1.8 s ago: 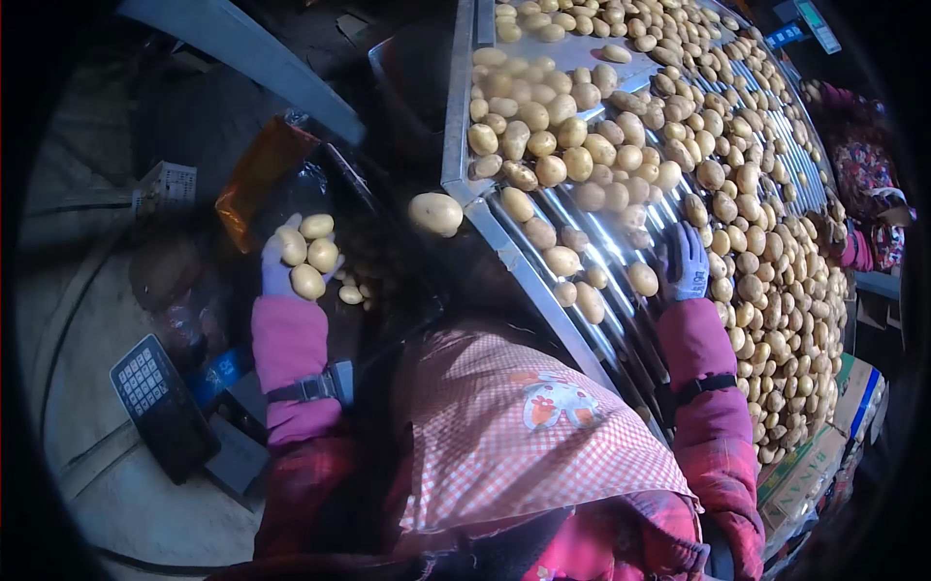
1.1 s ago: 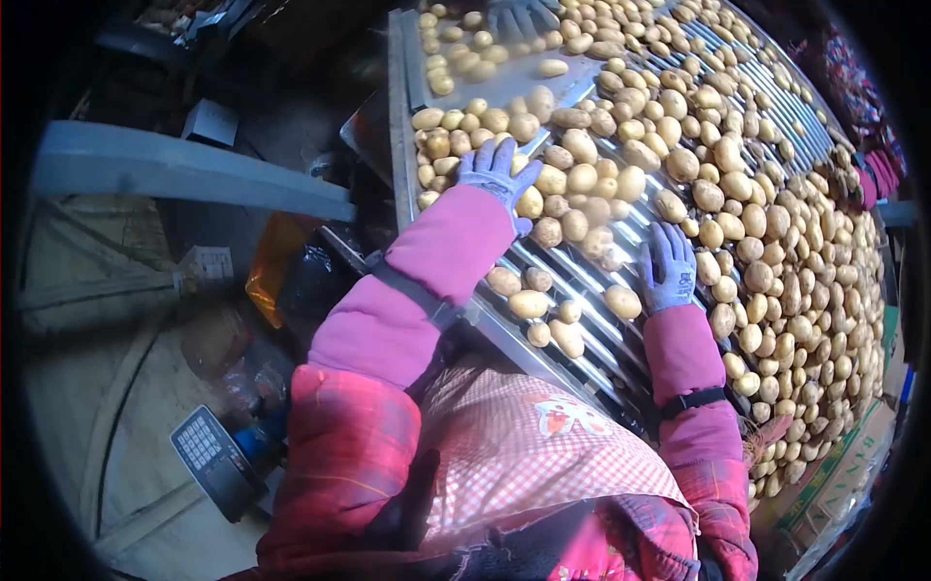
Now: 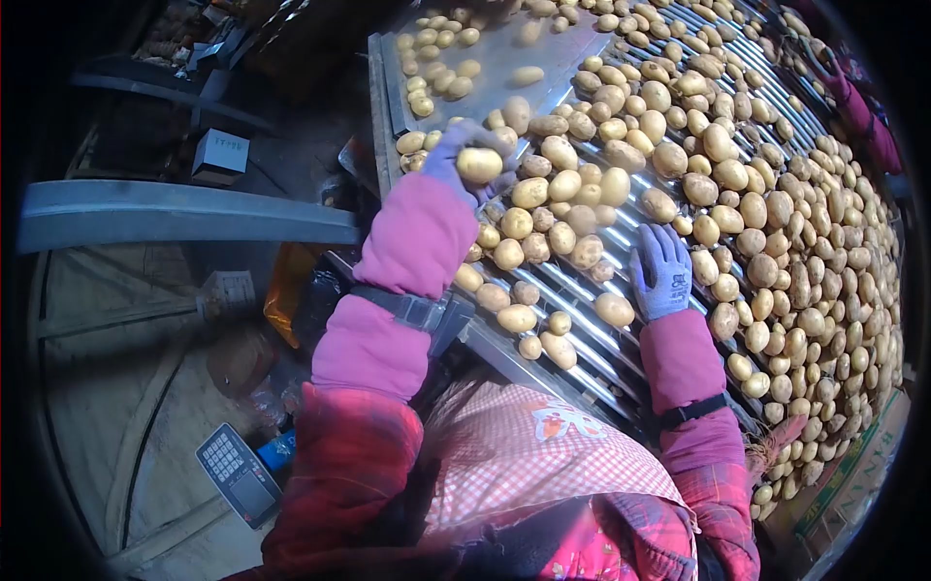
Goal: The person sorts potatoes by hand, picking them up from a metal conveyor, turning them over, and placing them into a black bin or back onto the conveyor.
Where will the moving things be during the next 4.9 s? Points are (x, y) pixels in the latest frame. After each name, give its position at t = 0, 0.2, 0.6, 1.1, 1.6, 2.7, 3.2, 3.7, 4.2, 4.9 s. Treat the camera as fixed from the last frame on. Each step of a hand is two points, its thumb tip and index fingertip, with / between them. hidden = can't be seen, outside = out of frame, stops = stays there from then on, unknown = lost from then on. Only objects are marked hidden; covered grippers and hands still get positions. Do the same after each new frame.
small yellow potato: (479, 164) (533, 188) (532, 189) (334, 320) hidden hidden hidden hidden hidden hidden
pale oval potato: (614, 186) (614, 186) (614, 186) (614, 186) (614, 186) (614, 186) (614, 186) (614, 186) (627, 167) (418, 194)
left hand: (482, 133)/(498, 138) (534, 197)/(516, 177) (534, 207)/(512, 181) (340, 319)/(324, 314) outside (651, 451)/(673, 433) (517, 124)/(517, 97) (559, 171)/(568, 138) (627, 199)/(619, 165) (438, 184)/(443, 186)
right hand: (637, 255)/(645, 225) (638, 256)/(646, 226) (639, 257)/(646, 227) (637, 259)/(643, 228) (638, 260)/(640, 233) (647, 292)/(652, 262) stops

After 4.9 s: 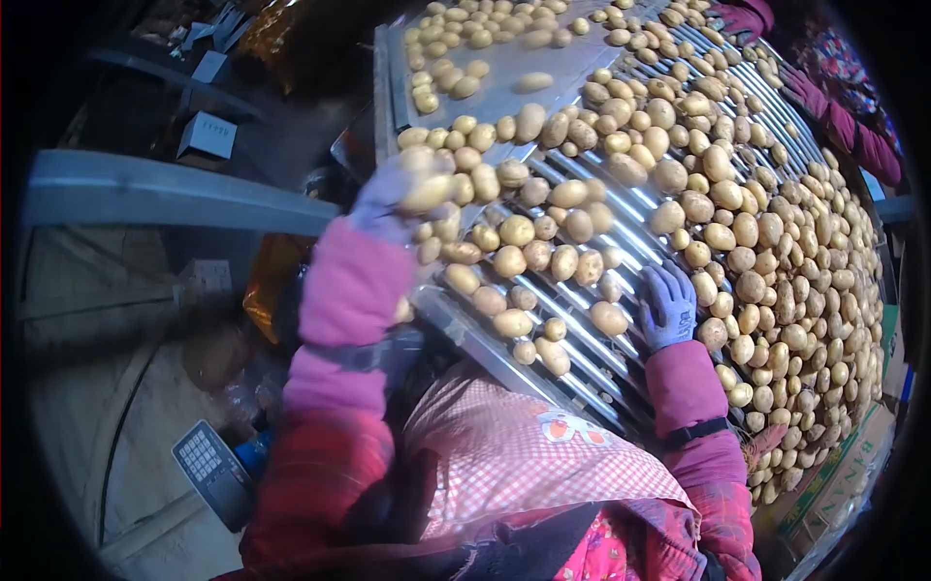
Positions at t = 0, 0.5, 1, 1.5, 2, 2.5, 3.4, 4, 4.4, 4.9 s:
small blemished potato: (512, 173) (512, 173) (413, 151) (327, 141) hidden hidden hidden hidden hidden hidden
left hand: (450, 183)/(453, 186) (325, 270)/(314, 246) (524, 187)/(532, 162) (341, 139)/(318, 118) (568, 345)/(608, 300) (557, 293)/(562, 270) (511, 366)/(511, 342) (502, 329)/(490, 319) (504, 327)/(489, 325) (504, 338)/(502, 308)
right hand: (646, 302)/(648, 270) (647, 300)/(646, 269) (647, 304)/(648, 270) (647, 301)/(646, 268) (647, 301)/(648, 268) (646, 302)/(649, 269) (624, 303)/(628, 273) (502, 238)/(502, 214) (478, 247)/(478, 217) (468, 275)/(469, 259)

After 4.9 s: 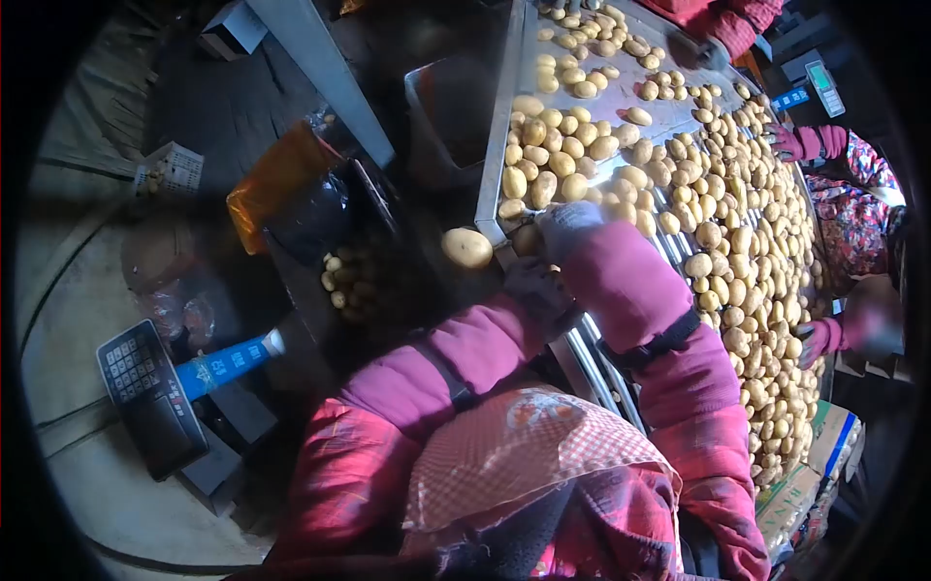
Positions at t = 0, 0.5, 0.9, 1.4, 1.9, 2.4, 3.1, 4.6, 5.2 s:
round tan potato: hidden hidden hidden hidden hidden hidden hidden (667, 193) (624, 265)
left hand: (565, 317)/(570, 289) (573, 312)/(562, 291) (573, 312)/(560, 299) (570, 313)/(559, 300) (578, 312)/(565, 300) (582, 309)/(571, 300) (578, 294)/(583, 276) (648, 299)/(639, 301) (607, 221)/(625, 229)
right hand: (549, 249)/(550, 235) (550, 170)/(550, 166) (543, 151)/(537, 146) (538, 153)/(541, 140) (684, 181)/(702, 176) (632, 216)/(645, 193) (608, 282)/(604, 269) (661, 195)/(667, 180) (641, 197)/(641, 171)

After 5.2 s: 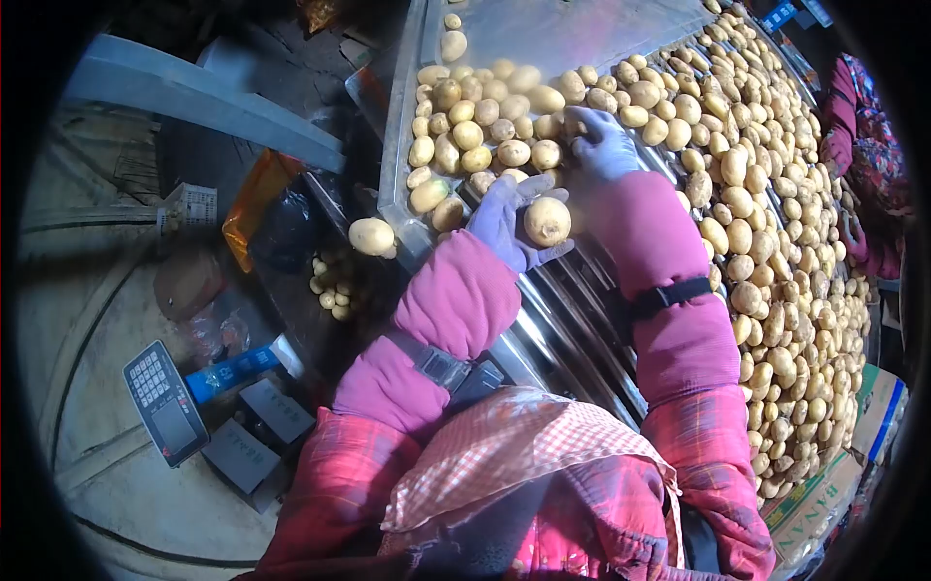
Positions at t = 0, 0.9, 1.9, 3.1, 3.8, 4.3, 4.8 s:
scarred yellow potato: hidden hidden hidden hidden (495, 246) (494, 250) (519, 265)
left hand: (505, 173)/(546, 178) (492, 169)/(544, 175) (499, 165)/(551, 160) (250, 189)/(259, 209) (484, 213)/(521, 227) (491, 212)/(519, 227) (528, 232)/(545, 232)
right hand: (576, 136)/(571, 107) (669, 248)/(688, 213) (596, 205)/(613, 159) (595, 266)/(601, 225) (637, 253)/(670, 226) (674, 261)/(681, 242) (679, 229)/(690, 204)

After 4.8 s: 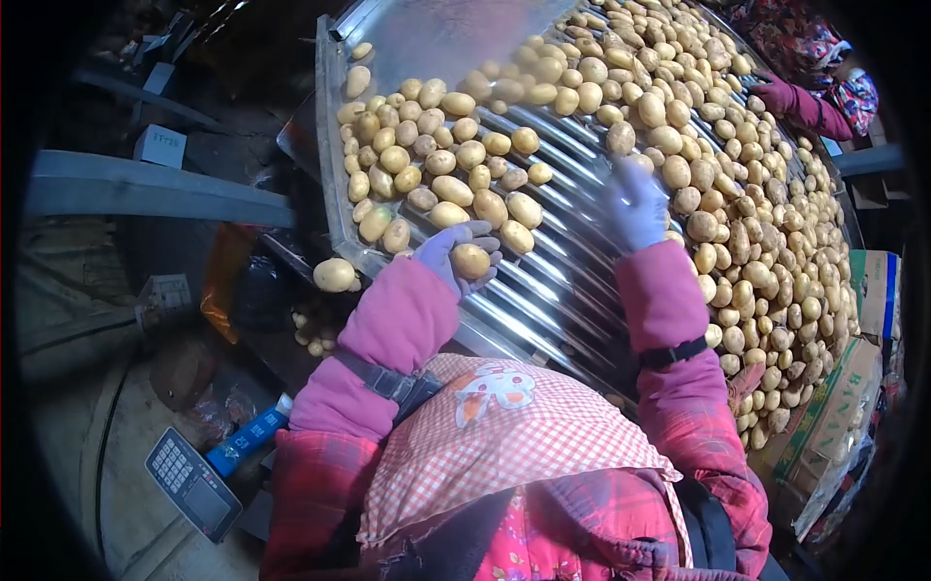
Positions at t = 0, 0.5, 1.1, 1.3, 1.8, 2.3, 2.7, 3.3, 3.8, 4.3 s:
scarred yellow potato: (470, 261) (469, 267) (438, 258) (442, 261) (450, 260) (429, 278) (370, 283) (323, 372) hidden hidden
smooth yellow potato: hidden (545, 183) (463, 224) (472, 232) (485, 240) (466, 260) (395, 251) hidden hidden hidden
oblong tan potato: (490, 208) (490, 208) (499, 200) (502, 198) (509, 191) (448, 228) (363, 241) hidden hidden hidden
left hand: (468, 230)/(486, 225) (465, 218)/(492, 220) (427, 215)/(452, 199) (425, 212)/(460, 206) (425, 197)/(482, 206) (411, 220)/(450, 211) (321, 228)/(367, 212) (307, 355)/(314, 354) (228, 156)/(228, 156) (442, 85)/(431, 69)
right hand: (610, 183)/(613, 157) (551, 176)/(538, 160) (489, 220)/(483, 184) (481, 221)/(476, 175) (517, 179)/(504, 176) (575, 171)/(579, 159) (575, 183)/(582, 162) stops

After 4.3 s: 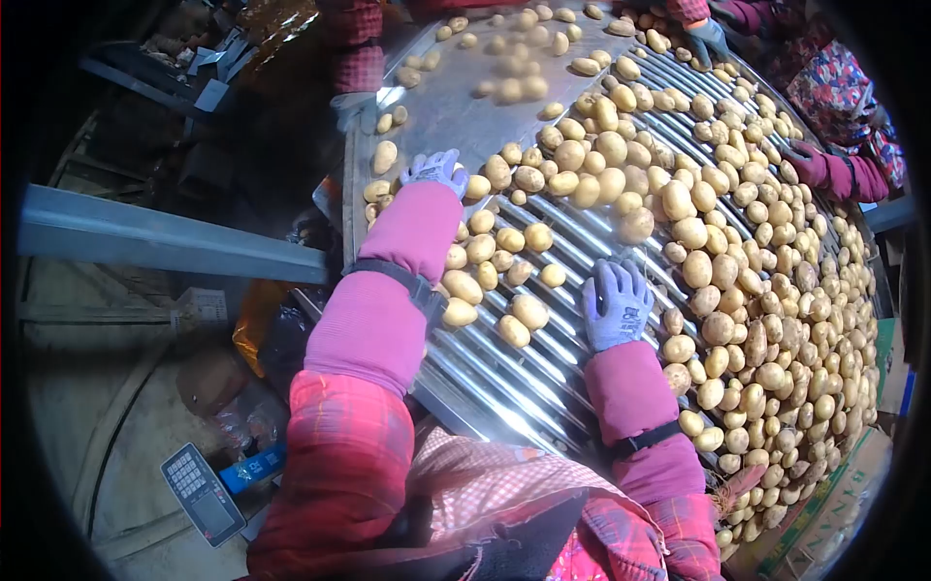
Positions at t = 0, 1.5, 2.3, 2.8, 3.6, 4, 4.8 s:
pale oval potato: (529, 311) (512, 312) (536, 308) (520, 302) (518, 294) (520, 296) (478, 351)
left hand: (462, 170)/(453, 150) (524, 281)/(532, 274) (534, 264)/(559, 277) (525, 255)/(551, 272) (520, 246)/(548, 256) (523, 246)/(548, 256) (489, 313)/(511, 320)
right hand: (590, 286)/(603, 262) (590, 286)/(600, 261) (592, 285)/(600, 263) (702, 215)/(713, 196) (734, 284)/(748, 266) (670, 286)/(694, 261) (704, 370)/(741, 356)

